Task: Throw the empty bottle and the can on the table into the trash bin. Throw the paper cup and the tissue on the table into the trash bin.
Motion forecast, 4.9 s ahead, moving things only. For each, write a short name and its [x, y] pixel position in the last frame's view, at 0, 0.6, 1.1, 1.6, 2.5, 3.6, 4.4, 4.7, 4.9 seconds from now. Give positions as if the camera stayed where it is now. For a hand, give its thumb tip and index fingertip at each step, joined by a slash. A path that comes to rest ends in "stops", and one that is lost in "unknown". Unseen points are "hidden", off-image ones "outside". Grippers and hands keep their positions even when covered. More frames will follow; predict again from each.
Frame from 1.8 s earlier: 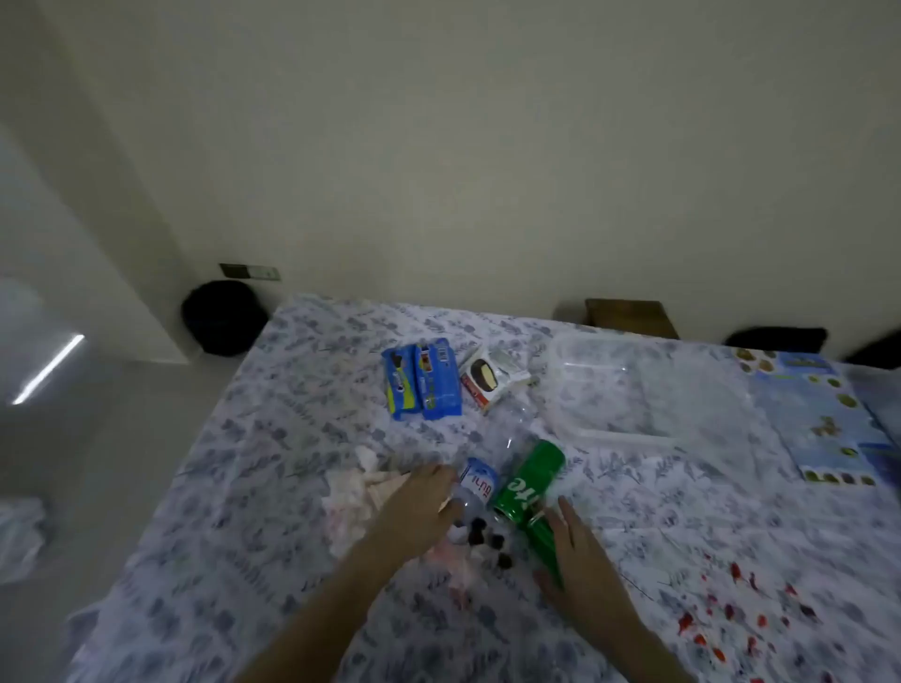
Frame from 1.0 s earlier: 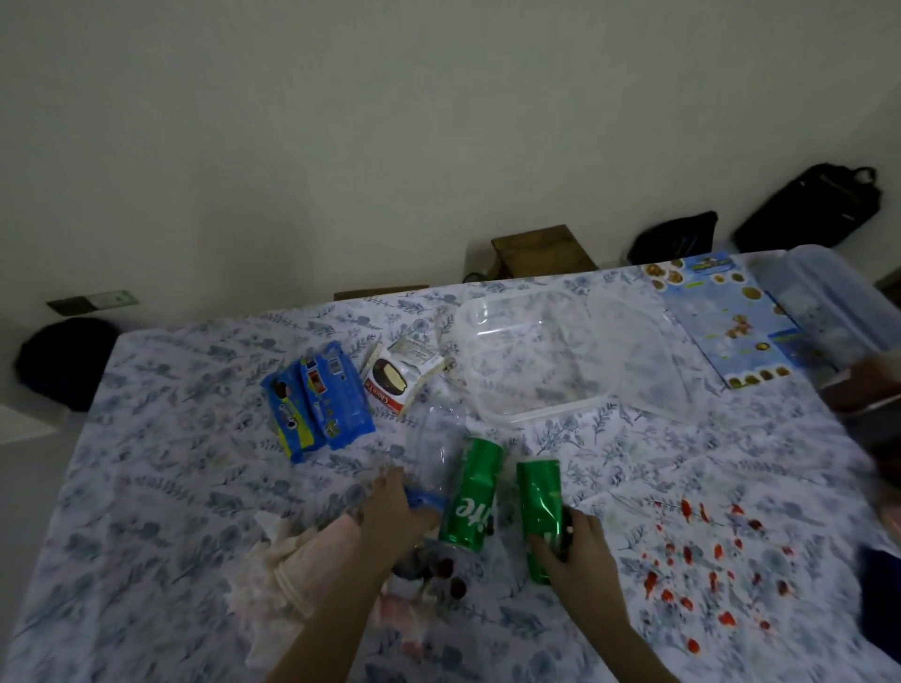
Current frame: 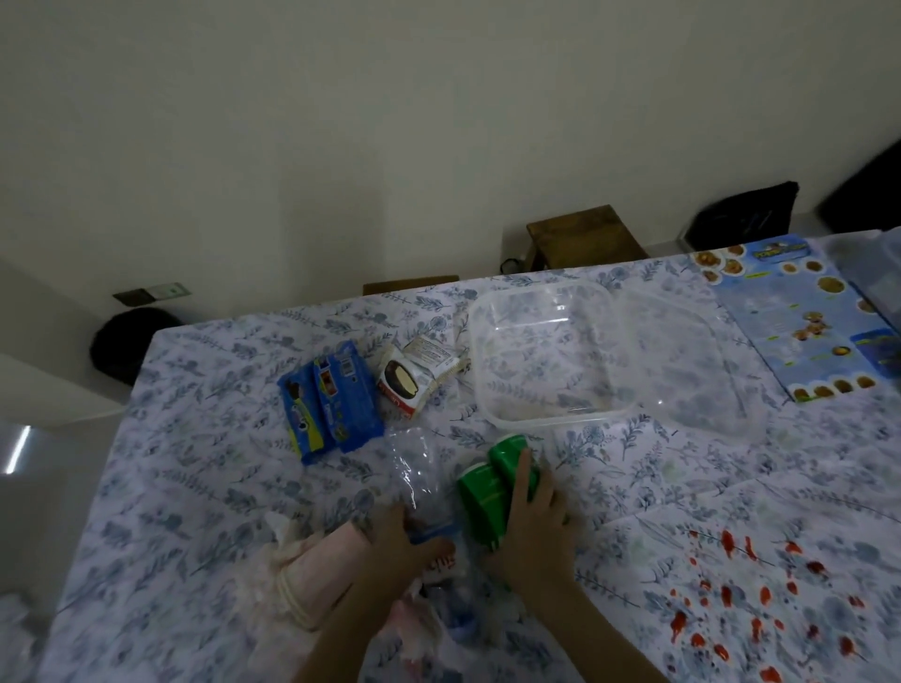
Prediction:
clear plastic bottle: [432, 528] [389, 482] [198, 619] outside outside hidden hidden hidden hidden
green soda can: [515, 472] [535, 480] [243, 613] outside [81, 621] hidden hidden hidden hidden
green soda can: [486, 507] [508, 519] [296, 558] outside [78, 647] hidden hidden hidden hidden
left hand: [446, 544]/[425, 526] [406, 489]/[392, 479] [202, 625]/[212, 592] outside [57, 682]/[72, 682] outside outside/[209, 681] outside/[216, 651] [236, 661]/[229, 596]
right hand: [465, 564]/[531, 462] [485, 560]/[554, 440] [229, 649]/[322, 479] outside [40, 679]/[109, 583] outside outside/[374, 667] outside/[413, 647] outside/[444, 639]

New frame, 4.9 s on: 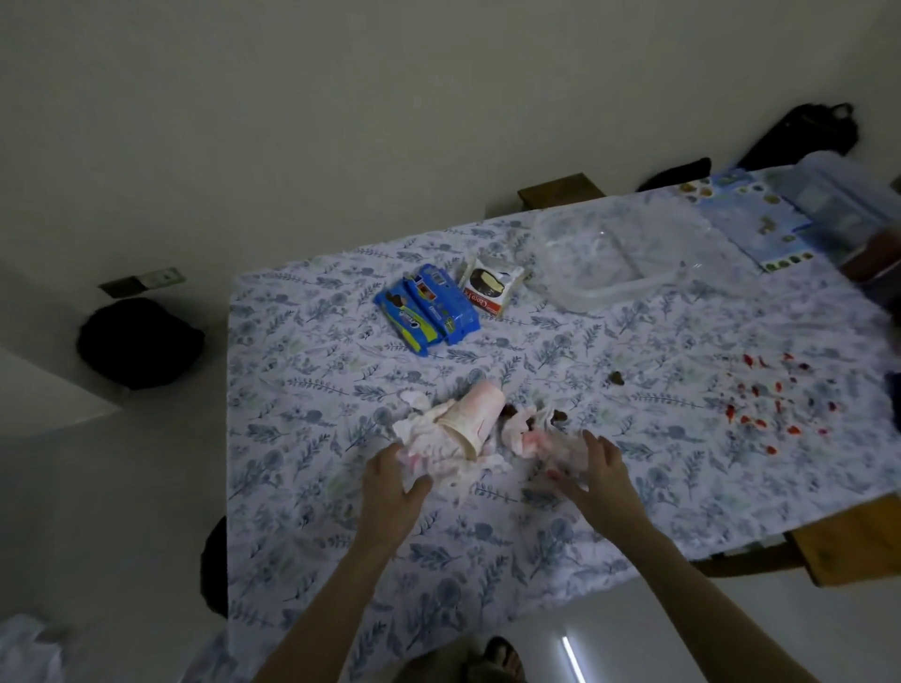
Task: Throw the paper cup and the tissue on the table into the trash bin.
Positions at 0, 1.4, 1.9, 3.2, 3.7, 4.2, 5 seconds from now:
pink paper cup: [472, 417] [481, 416] [467, 432] [499, 408] [496, 409] [502, 409] [491, 426]
crumpled white tissue: [434, 448] [434, 436] [439, 452] [431, 464] [446, 479] [464, 450] [441, 468]
left hand: [434, 476]/[403, 443] [509, 445]/[468, 403] [465, 465]/[432, 396] [449, 479]/[426, 456] [445, 511]/[431, 472] [449, 450]/[444, 437] [438, 478]/[422, 469]
right hand: [549, 482]/[583, 441] [556, 410]/[548, 395] [497, 431]/[464, 390] [499, 428]/[504, 392] [497, 431]/[498, 392] [499, 429]/[502, 390] [488, 451]/[489, 414]

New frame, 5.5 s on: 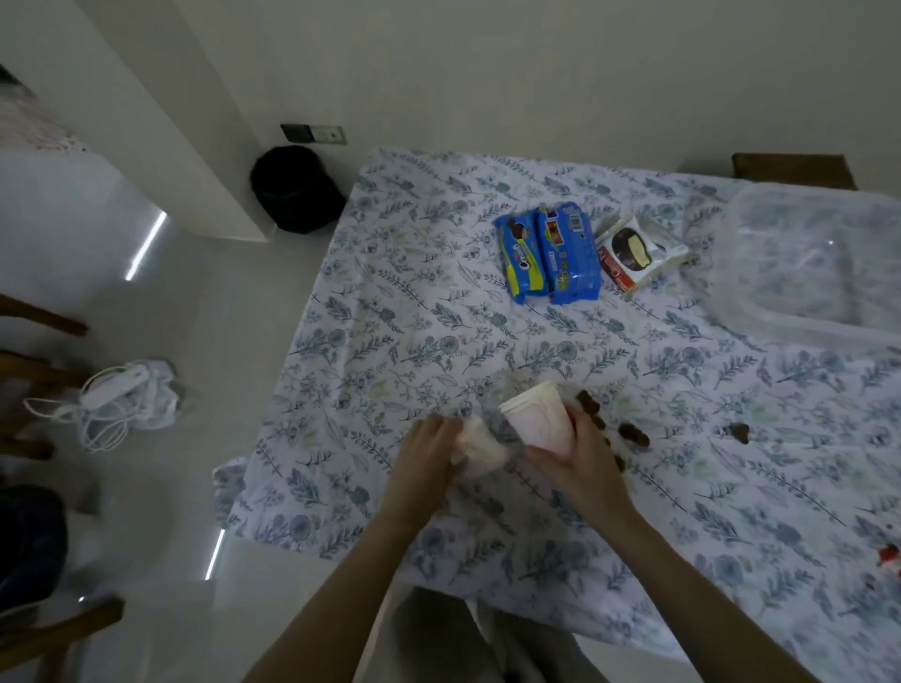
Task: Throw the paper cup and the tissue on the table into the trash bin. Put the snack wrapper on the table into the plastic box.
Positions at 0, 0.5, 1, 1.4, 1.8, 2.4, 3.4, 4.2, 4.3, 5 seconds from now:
pink paper cup: [541, 421] [310, 387] [179, 387] [261, 387] [303, 393] hidden hidden hidden hidden hidden
crumpled white tissue: [476, 446] [243, 395] [148, 396] [226, 406] [285, 404] [243, 377] hidden hidden hidden hidden
left hand: [460, 459]/[459, 433] [243, 406]/[252, 394] [142, 400]/[166, 399] [228, 408]/[235, 413] [285, 399]/[286, 413] [241, 351]/[244, 353] [637, 599]/[630, 602] outside outside/[900, 527] outside
right hand: [519, 446]/[552, 403] [291, 409]/[326, 370] [159, 400]/[199, 377] [248, 391]/[277, 386] [305, 390]/[321, 390] [244, 328]/[254, 318] outside outside outside outside

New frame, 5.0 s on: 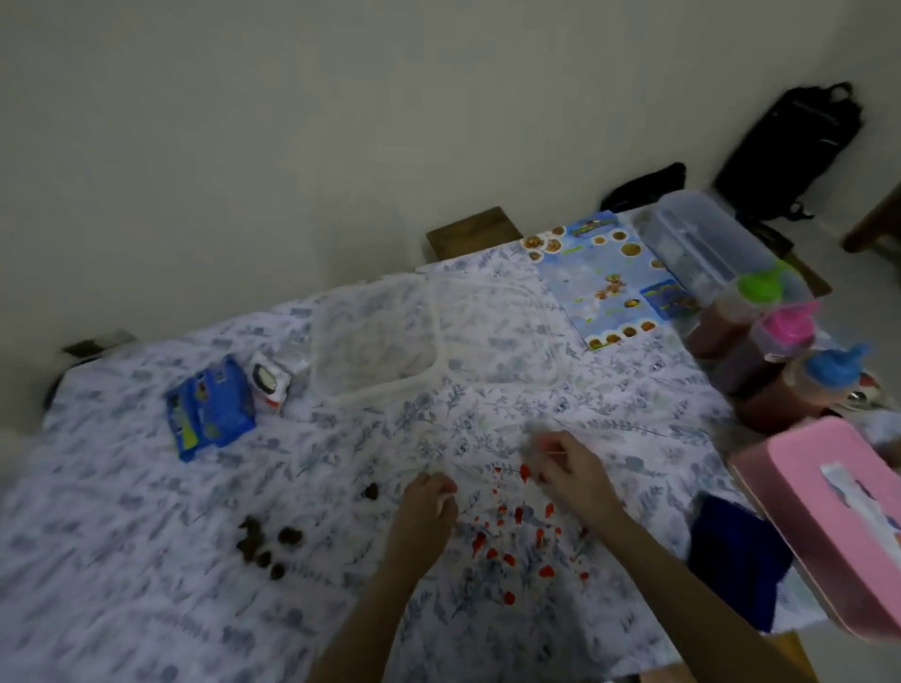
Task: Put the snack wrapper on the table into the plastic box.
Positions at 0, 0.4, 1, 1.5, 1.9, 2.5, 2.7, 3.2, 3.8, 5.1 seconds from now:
blue and green Oreo packet: [184, 420] [184, 420] [184, 420] [184, 413] [187, 423] [349, 344] [358, 343] [351, 347] stops
blue snack packet: [225, 401] [225, 401] [225, 401] [218, 394] [209, 396] [396, 342] [397, 339] [405, 347] stops
white snack wrapper: [272, 380] [272, 380] [272, 380] [272, 380] [272, 380] [272, 380] [272, 380] [274, 370] [298, 377] [384, 343]
left hand: [449, 490]/[454, 486] [355, 488]/[360, 485] [207, 453]/[214, 443] [195, 428]/[174, 401] [174, 431]/[171, 414] [327, 341]/[338, 330] [357, 366]/[365, 358] [260, 388]/[241, 360] [272, 398]/[261, 360] [375, 358]/[365, 328]
right hand: [535, 449]/[536, 445] [430, 437]/[430, 427] [282, 420]/[276, 412] [193, 440]/[211, 384] [185, 415]/[213, 374] [371, 365]/[401, 330] [367, 378]/[401, 335] [267, 366]/[261, 340] [293, 370]/[282, 346] [434, 390]/[453, 351]

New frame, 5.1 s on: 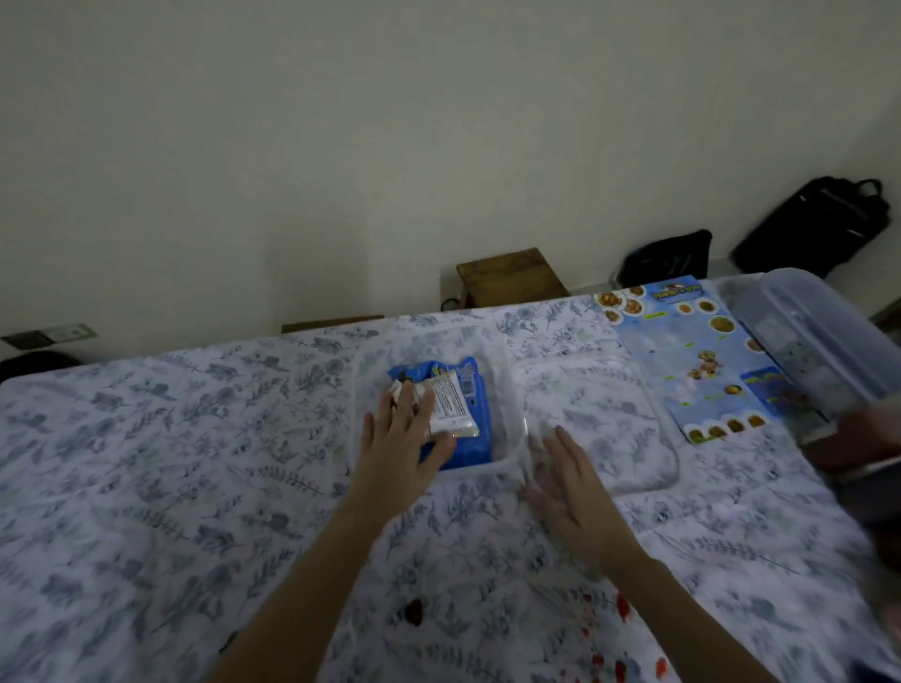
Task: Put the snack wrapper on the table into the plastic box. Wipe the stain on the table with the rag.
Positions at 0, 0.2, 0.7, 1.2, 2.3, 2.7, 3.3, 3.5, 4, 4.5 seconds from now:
blue and green Oreo packet: [405, 377] [405, 377] [405, 377] [405, 377] [405, 377] [405, 377] [432, 403] [492, 394] [513, 390] [513, 390]
blue snack packet: [469, 411] [469, 411] [469, 411] [469, 411] [469, 411] [469, 411] [488, 395] [546, 387] [564, 381] [564, 381]
white snack wrapper: [442, 404] [438, 407] [438, 407] [438, 407] [438, 407] [438, 407] [458, 397] [516, 385] [543, 379] [543, 379]
clear plastic lid: [598, 425] [602, 425] [561, 262] [438, 388] [442, 402] [441, 403] [465, 384] [519, 371] [529, 364] [529, 364]
clear plastic box: [436, 403] [436, 403] [436, 403] [441, 407] [442, 411] [441, 413] [464, 396] [518, 384] [525, 378] [525, 378]
left hand: [453, 435]/[427, 386] [428, 440]/[409, 400] [411, 389]/[391, 356] [357, 391]/[344, 386] [377, 394]/[350, 362] [382, 391]/[354, 354] [404, 422]/[380, 397] [481, 414]/[454, 376] [519, 424]/[502, 389] [745, 600]/[719, 583]
right hand: [529, 490]/[543, 432] [545, 492]/[557, 477] [630, 232]/[607, 248] [528, 398]/[520, 434] [481, 383]/[515, 348] [456, 388]/[491, 344] [535, 417]/[546, 392] [594, 412]/[624, 380] [625, 440]/[622, 385] outside

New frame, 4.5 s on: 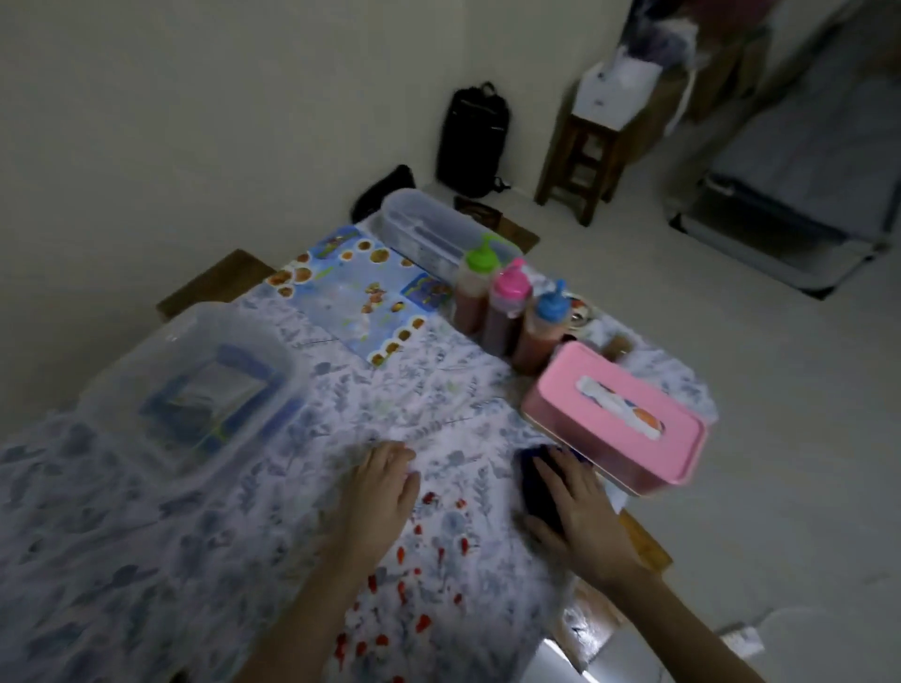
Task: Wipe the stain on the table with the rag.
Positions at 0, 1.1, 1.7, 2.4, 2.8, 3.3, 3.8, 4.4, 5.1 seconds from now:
dark blue rag: [545, 486] [415, 472] [214, 630] outside outside outside outside outside outside
left hand: [414, 471]/[412, 466] [317, 534]/[300, 494] outside outside outside outside outside outside outside
right hand: [524, 510]/[537, 466] [407, 500]/[408, 452] outside/[204, 612] outside outside outside/[97, 682] outside outside outside

